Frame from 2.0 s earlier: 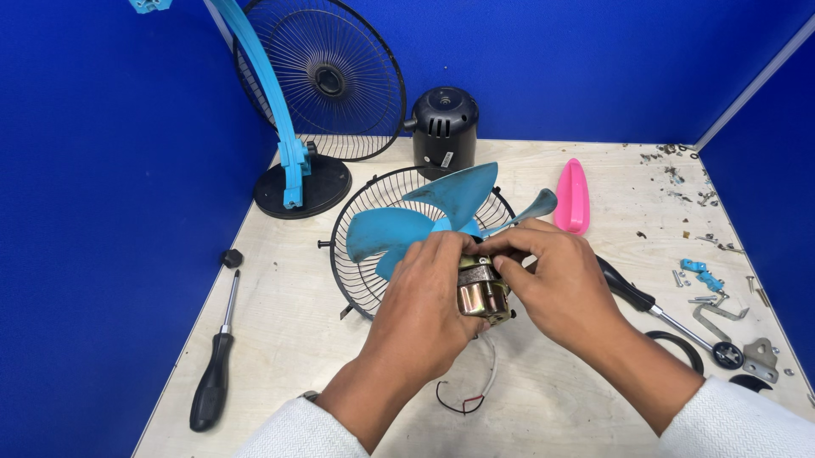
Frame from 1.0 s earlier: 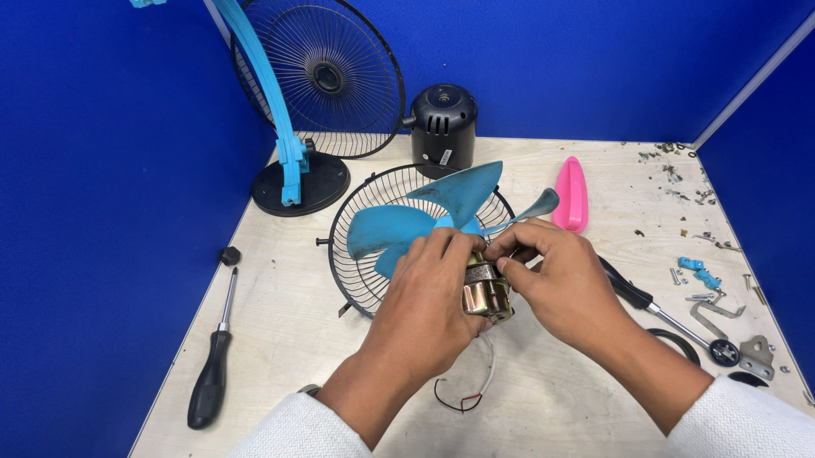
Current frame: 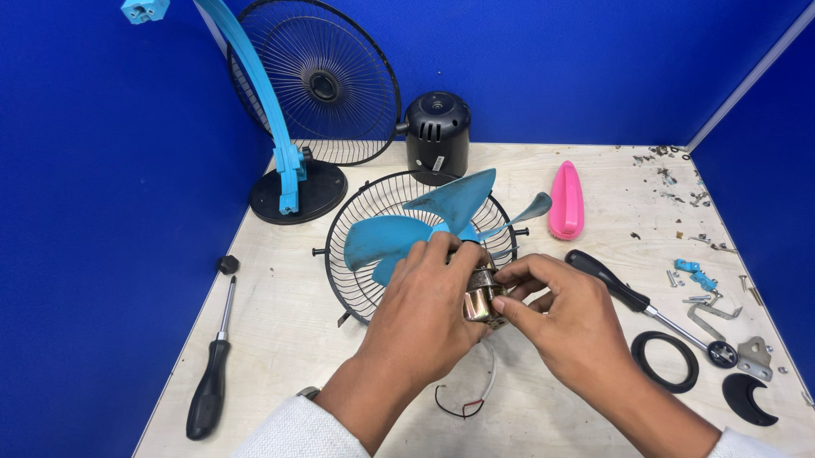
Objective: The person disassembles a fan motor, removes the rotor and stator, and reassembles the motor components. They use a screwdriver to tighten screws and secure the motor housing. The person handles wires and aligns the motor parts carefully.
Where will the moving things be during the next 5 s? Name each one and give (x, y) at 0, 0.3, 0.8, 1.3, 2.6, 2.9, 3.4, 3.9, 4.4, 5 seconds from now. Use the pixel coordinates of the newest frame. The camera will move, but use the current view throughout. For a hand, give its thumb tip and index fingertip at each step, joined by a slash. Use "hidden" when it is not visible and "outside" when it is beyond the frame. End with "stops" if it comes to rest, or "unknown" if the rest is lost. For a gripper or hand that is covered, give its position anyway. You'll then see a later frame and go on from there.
left hand: (492, 330)/(481, 264) (491, 322)/(482, 264) (492, 326)/(479, 261) (487, 333)/(485, 259) (491, 317)/(482, 257) (487, 308)/(479, 254) stops
right hand: (499, 304)/(499, 275) (499, 300)/(500, 275) (495, 304)/(496, 256) (489, 299)/(492, 255) (496, 298)/(511, 276) (496, 296)/(501, 286) (497, 284)/(503, 278) (492, 294)/(504, 281) (491, 286)/(498, 285) (496, 285)/(502, 282)

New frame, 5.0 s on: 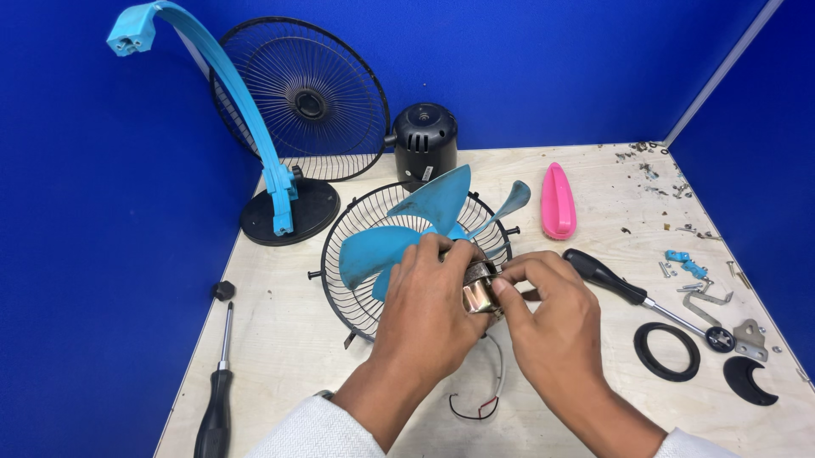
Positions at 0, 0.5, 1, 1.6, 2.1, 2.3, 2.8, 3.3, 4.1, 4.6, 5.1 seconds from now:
metal fan motor with blue blades: (471, 266) (471, 267) (472, 269) (472, 270) (472, 260) (467, 255) (463, 247) (467, 252) (475, 252) (470, 254) (465, 254)
black-handled screwdriver: (637, 296) (637, 296) (637, 296) (637, 296) (637, 296) (637, 296) (615, 287) (673, 223) (751, 281) (644, 307) (581, 352)
small black star washer: (719, 338) (719, 338) (719, 338) (719, 338) (719, 338) (719, 338) (698, 336) (525, 310) (665, 321) stops
left hand: (488, 312)/(476, 264) (487, 308)/(477, 263) (488, 313)/(477, 267) (489, 321)/(480, 265) (493, 304)/(479, 253) (498, 307)/(472, 247) (496, 299)/(467, 243) (498, 301)/(471, 248) (507, 301)/(482, 244) (501, 302)/(474, 245) (499, 299)/(469, 247)
right hand: (499, 286)/(504, 282) (496, 285)/(501, 283) (495, 283)/(504, 280) (504, 299)/(500, 285) (505, 320)/(496, 279) (568, 282)/(568, 252) (577, 286)/(542, 230) (670, 204)/(791, 127) (740, 287)/outside (700, 343)/(724, 337) (629, 393)/(649, 378)

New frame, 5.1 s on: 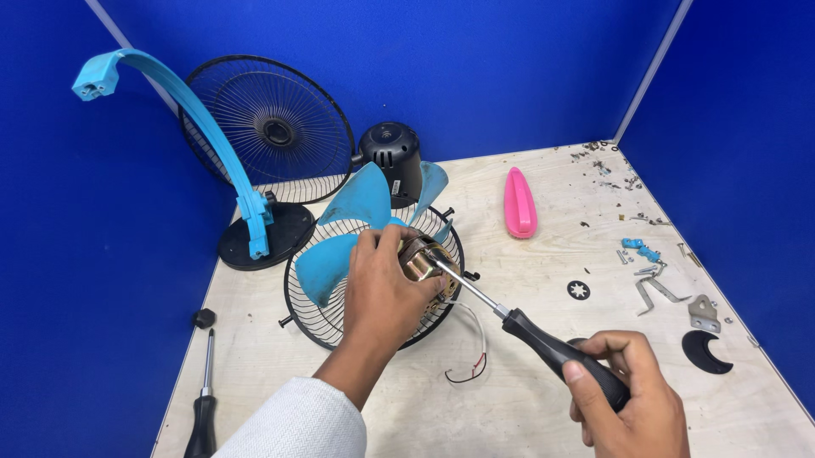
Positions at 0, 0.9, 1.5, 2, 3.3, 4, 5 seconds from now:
metal fan motor with blue blades: (411, 249) (416, 250) (418, 250) (418, 251) (409, 261) (421, 253) (433, 243)
black-handled screwdriver: (528, 333) (525, 343) (527, 343) (527, 345) (506, 361) (494, 361) (531, 374)
right hand: (571, 366)/(589, 350) (565, 375)/(569, 386) (559, 368)/(576, 363) (566, 360)/(554, 383) (548, 365)/(519, 387) (505, 393)/(506, 390) (501, 382)/(526, 392)

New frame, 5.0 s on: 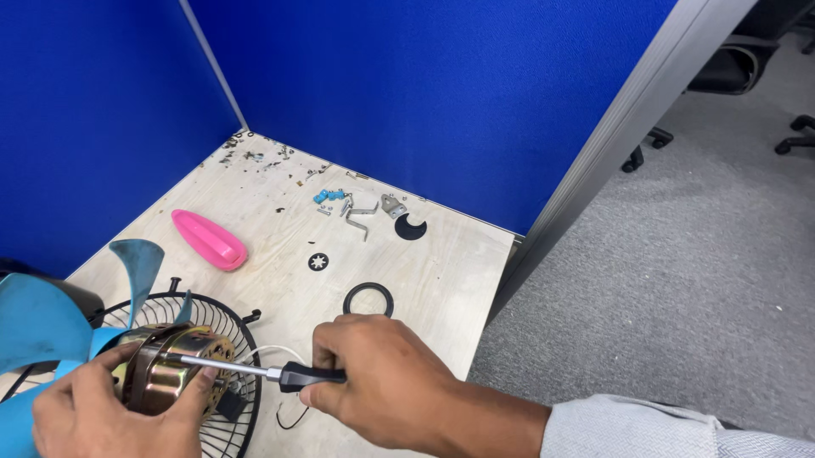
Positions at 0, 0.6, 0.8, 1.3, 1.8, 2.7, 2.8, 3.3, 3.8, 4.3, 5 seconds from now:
metal fan motor with blue blades: (140, 361) (158, 351) (157, 356) (149, 363) (144, 364) (135, 371) (134, 370) (135, 373) (138, 368) stops
black-handled screwdriver: (295, 377) (312, 370) (304, 381) (309, 388) (309, 396) (316, 372) (310, 372) (310, 391) (312, 378) (306, 386) (312, 376)
left hand: (200, 383)/(126, 366) (220, 373)/(150, 351) (224, 367)/(153, 345) (213, 376)/(143, 355) (211, 374)/(139, 352) (206, 383)/(138, 354) (203, 383)/(139, 353) (204, 387)/(138, 357) (203, 382)/(140, 350) stops
right hand: (301, 402)/(329, 382) (310, 388)/(338, 389) (298, 399)/(323, 391) (289, 395)/(316, 395) (282, 380)/(296, 401) (285, 371)/(297, 360) (283, 391)/(302, 364) (267, 389)/(294, 383) (275, 361)/(284, 372) (262, 371)/(279, 377) (269, 385)/(287, 373)

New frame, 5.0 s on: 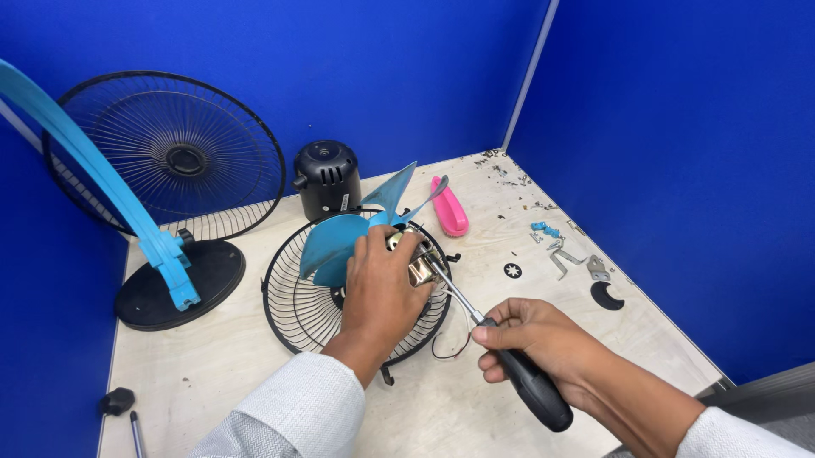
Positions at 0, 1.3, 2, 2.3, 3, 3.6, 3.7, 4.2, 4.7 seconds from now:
metal fan motor with blue blades: (410, 249) (407, 251) (394, 263) (385, 258) stops
black-handled screwdriver: (499, 343) (495, 340) (463, 369) (470, 358) (470, 335) (471, 330) (473, 330) (489, 339) (485, 341)
left hand: (431, 289)/(419, 239) (431, 291)/(415, 239) (417, 309)/(404, 256) (415, 304)/(396, 251) (403, 298)/(393, 247) (408, 294)/(399, 246) stops
right hand: (472, 325)/(479, 328) (468, 329)/(472, 327) (471, 350)/(446, 361) (472, 369)/(468, 377) (472, 338)/(481, 354) (455, 331)/(468, 359) (463, 335)/(483, 359) (467, 306)/(461, 343) (462, 306)/(441, 322)

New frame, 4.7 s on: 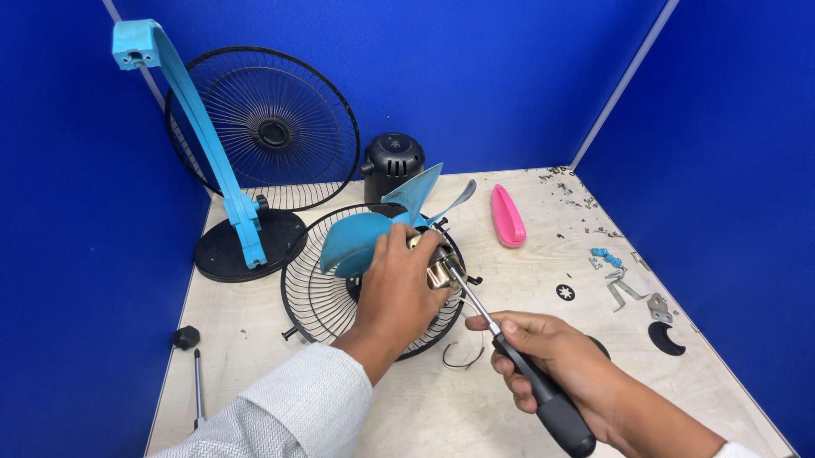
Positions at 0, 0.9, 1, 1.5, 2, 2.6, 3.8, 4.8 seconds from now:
metal fan motor with blue blades: (427, 251) (428, 249) (426, 251) (427, 254) (425, 251) (422, 252) (422, 272) (418, 268)
black-handled screwdriver: (517, 359) (498, 358) (509, 356) (494, 347) (468, 362) (478, 396) (507, 391) (537, 365)
left hand: (450, 296)/(441, 245) (443, 294)/(437, 244) (442, 296)/(436, 245) (439, 301)/(432, 247) (434, 298)/(430, 245) (435, 303)/(426, 247) (423, 324)/(421, 252) (446, 310)/(389, 262)
right hand: (498, 319)/(474, 329) (473, 323)/(454, 324) (477, 316)/(456, 320) (472, 317)/(468, 344) (452, 307)/(431, 332) (446, 354)/(434, 374) (496, 360)/(481, 369) (520, 343)/(509, 345)

